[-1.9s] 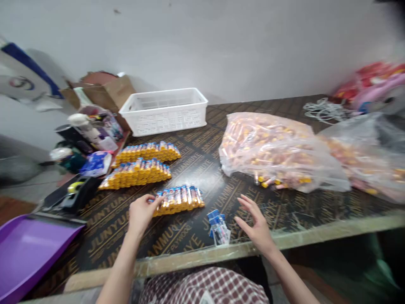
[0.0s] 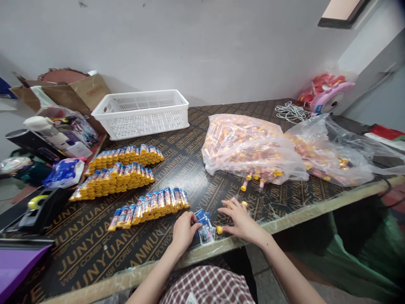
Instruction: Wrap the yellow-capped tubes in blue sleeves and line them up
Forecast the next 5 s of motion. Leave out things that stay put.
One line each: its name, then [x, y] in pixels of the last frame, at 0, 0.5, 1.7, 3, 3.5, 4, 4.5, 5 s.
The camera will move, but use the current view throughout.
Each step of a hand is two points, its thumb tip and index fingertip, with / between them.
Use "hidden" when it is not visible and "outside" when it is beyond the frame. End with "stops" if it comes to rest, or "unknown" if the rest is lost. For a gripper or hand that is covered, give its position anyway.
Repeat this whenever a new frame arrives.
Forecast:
yellow-capped tube: [224, 230] [226, 217] [212, 218] [207, 234] [206, 233] [122, 216] [130, 213] hidden
yellow-capped tube: [228, 202] [218, 202] [218, 202] [218, 202] [218, 202] [218, 202] [218, 202] [209, 201]
blue printed sleeve: hidden [200, 216] [192, 212] [205, 224] [204, 223] [121, 205] [131, 208] hidden
left hand: [200, 224]/[196, 223] [196, 223]/[198, 225] [189, 209]/[189, 214] [209, 229]/[211, 227] [209, 229]/[207, 229] [127, 204]/[125, 206] [131, 203]/[132, 205] [200, 223]/[198, 224]
right hand: [227, 226]/[218, 212] [227, 222]/[214, 209] [221, 229]/[216, 218] [214, 246]/[211, 212] [211, 245]/[213, 210] [239, 198]/[238, 192] [230, 206]/[226, 195] [214, 204]/[206, 200]

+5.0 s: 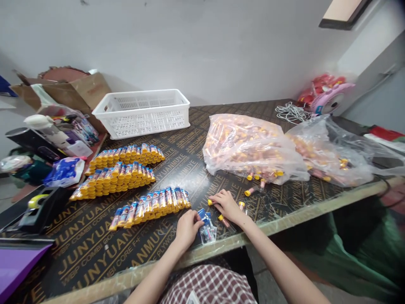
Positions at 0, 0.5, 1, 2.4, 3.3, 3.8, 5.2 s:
yellow-capped tube: [214, 201] [217, 199] [214, 212] [198, 230] [145, 219] hidden hidden
yellow-capped tube: [224, 221] [224, 221] [224, 221] [224, 221] [224, 221] [224, 221] [214, 213]
blue printed sleeve: [202, 215] [201, 216] [198, 214] [208, 223] [188, 206] hidden hidden
left hand: [202, 222]/[200, 224] [200, 224]/[200, 226] [203, 218]/[198, 213] [213, 228]/[214, 228] [195, 208]/[189, 203] [165, 189]/[157, 185] [202, 218]/[196, 210]
right hand: [216, 203]/[208, 199] [221, 208]/[215, 200] [226, 227]/[222, 217] [216, 246]/[210, 215] [215, 237]/[220, 204] [220, 228]/[223, 203] [225, 224]/[220, 216]

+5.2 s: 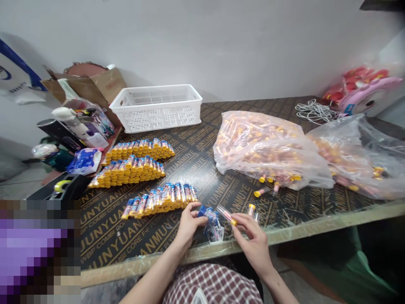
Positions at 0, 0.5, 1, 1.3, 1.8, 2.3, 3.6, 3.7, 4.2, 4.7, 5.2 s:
yellow-capped tube: [227, 215] [224, 218] [214, 225] [219, 229] [220, 233] [176, 203] hidden hidden hidden hidden hidden
yellow-capped tube: [251, 211] [251, 211] [251, 211] [251, 211] [251, 211] [251, 211] [248, 207] [248, 206] [225, 209] [212, 218] [216, 225]
blue printed sleeve: [205, 212] [204, 209] [204, 211] [216, 219] [218, 222] [175, 197] hidden hidden hidden hidden hidden
blue printed sleeve: hidden hidden hidden hidden hidden hidden [208, 215] [208, 215] [202, 207] [202, 209] [214, 215]
left hand: [210, 217]/[204, 208] [201, 205]/[200, 210] [209, 211]/[208, 207] [220, 226]/[222, 229] [223, 229]/[225, 232] [184, 205]/[179, 199] [205, 222]/[205, 223] [207, 220]/[204, 222] [202, 206]/[201, 209] [202, 205]/[203, 207] [217, 220]/[219, 222]
right hand: [234, 226]/[230, 217] [231, 230]/[227, 219] [224, 235]/[216, 222] [225, 239]/[221, 210] [224, 243]/[223, 212] [229, 230]/[235, 202] [243, 206]/[245, 199] [244, 203]/[244, 195] [234, 221]/[230, 212] [224, 230]/[216, 223] [225, 234]/[224, 208]

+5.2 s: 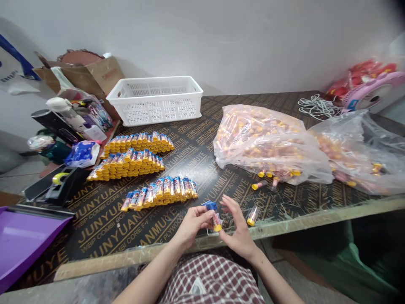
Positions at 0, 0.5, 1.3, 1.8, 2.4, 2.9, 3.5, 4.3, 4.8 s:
yellow-capped tube: [215, 218] [218, 224] [180, 204] hidden hidden hidden hidden hidden hidden
yellow-capped tube: [252, 216] [252, 216] [252, 216] [252, 216] [251, 217] [246, 213] [230, 209] [214, 218] [220, 227]
blue printed sleeve: [213, 209] [215, 213] [182, 195] hidden hidden hidden hidden hidden hidden
blue printed sleeve: hidden hidden hidden hidden [209, 209] [208, 207] [206, 206] [208, 206] [217, 216]
left hand: [216, 213]/[218, 215] [220, 218]/[221, 223] [187, 199]/[185, 203] [149, 181]/[149, 191] [208, 215]/[207, 216] [207, 212]/[204, 214] [203, 200]/[202, 203] [212, 209]/[212, 206] [221, 222]/[223, 220]
right hand: [223, 227]/[223, 201] [222, 235]/[221, 205] [225, 222]/[238, 192] [235, 213]/[242, 192] [253, 204]/[257, 197] [242, 208]/[242, 197] [234, 216]/[229, 207] [222, 228]/[219, 206] [226, 240]/[221, 208]

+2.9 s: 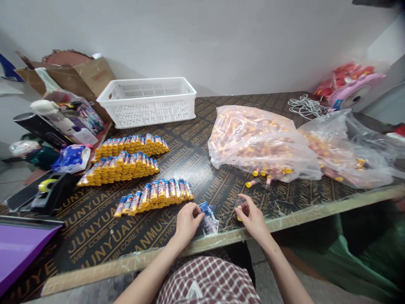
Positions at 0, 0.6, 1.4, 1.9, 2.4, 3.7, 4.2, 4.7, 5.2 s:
yellow-capped tube: [240, 213] [224, 210] [209, 220] [215, 228] [212, 227] hidden hidden hidden hidden
yellow-capped tube: [252, 183] [252, 183] [252, 183] [252, 183] [252, 183] [233, 200] [230, 202] [229, 207] [221, 210]
blue printed sleeve: [204, 209] [202, 207] [204, 207] [212, 217] [209, 216] hidden hidden hidden hidden
left hand: [203, 213]/[200, 216] [199, 202]/[198, 204] [208, 211]/[208, 207] [217, 223]/[219, 221] [217, 223]/[218, 221] [204, 214]/[203, 212] [202, 215]/[202, 217] [205, 211]/[197, 206] [199, 202]/[197, 207]
right hand: [238, 207]/[238, 196] [229, 216]/[224, 207] [219, 229]/[214, 206] [222, 240]/[216, 208] [218, 242]/[216, 207] [237, 203]/[230, 196] [230, 205]/[225, 193] [233, 215]/[229, 207] [230, 221]/[225, 210]

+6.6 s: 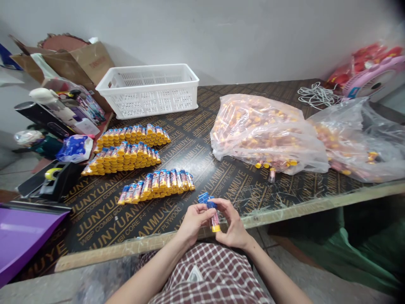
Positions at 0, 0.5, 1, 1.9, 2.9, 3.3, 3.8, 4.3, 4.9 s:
yellow-capped tube: hidden hidden hidden hidden [248, 184] [243, 192] [229, 198] [217, 210] [207, 206]
left hand: [217, 211]/[216, 212] [217, 209]/[218, 209] [213, 210]/[213, 210] [183, 194]/[184, 195] [202, 207]/[201, 204] [204, 203]/[204, 205] [199, 199]/[202, 200] [195, 194]/[194, 196] [194, 192]/[195, 197]
right hand: [219, 231]/[213, 202] [218, 226]/[216, 198] [214, 223]/[213, 195] [258, 165]/[263, 161] [250, 188]/[240, 181] [244, 194]/[237, 184] [230, 200]/[227, 195] [219, 214]/[213, 209] [215, 216]/[207, 205]

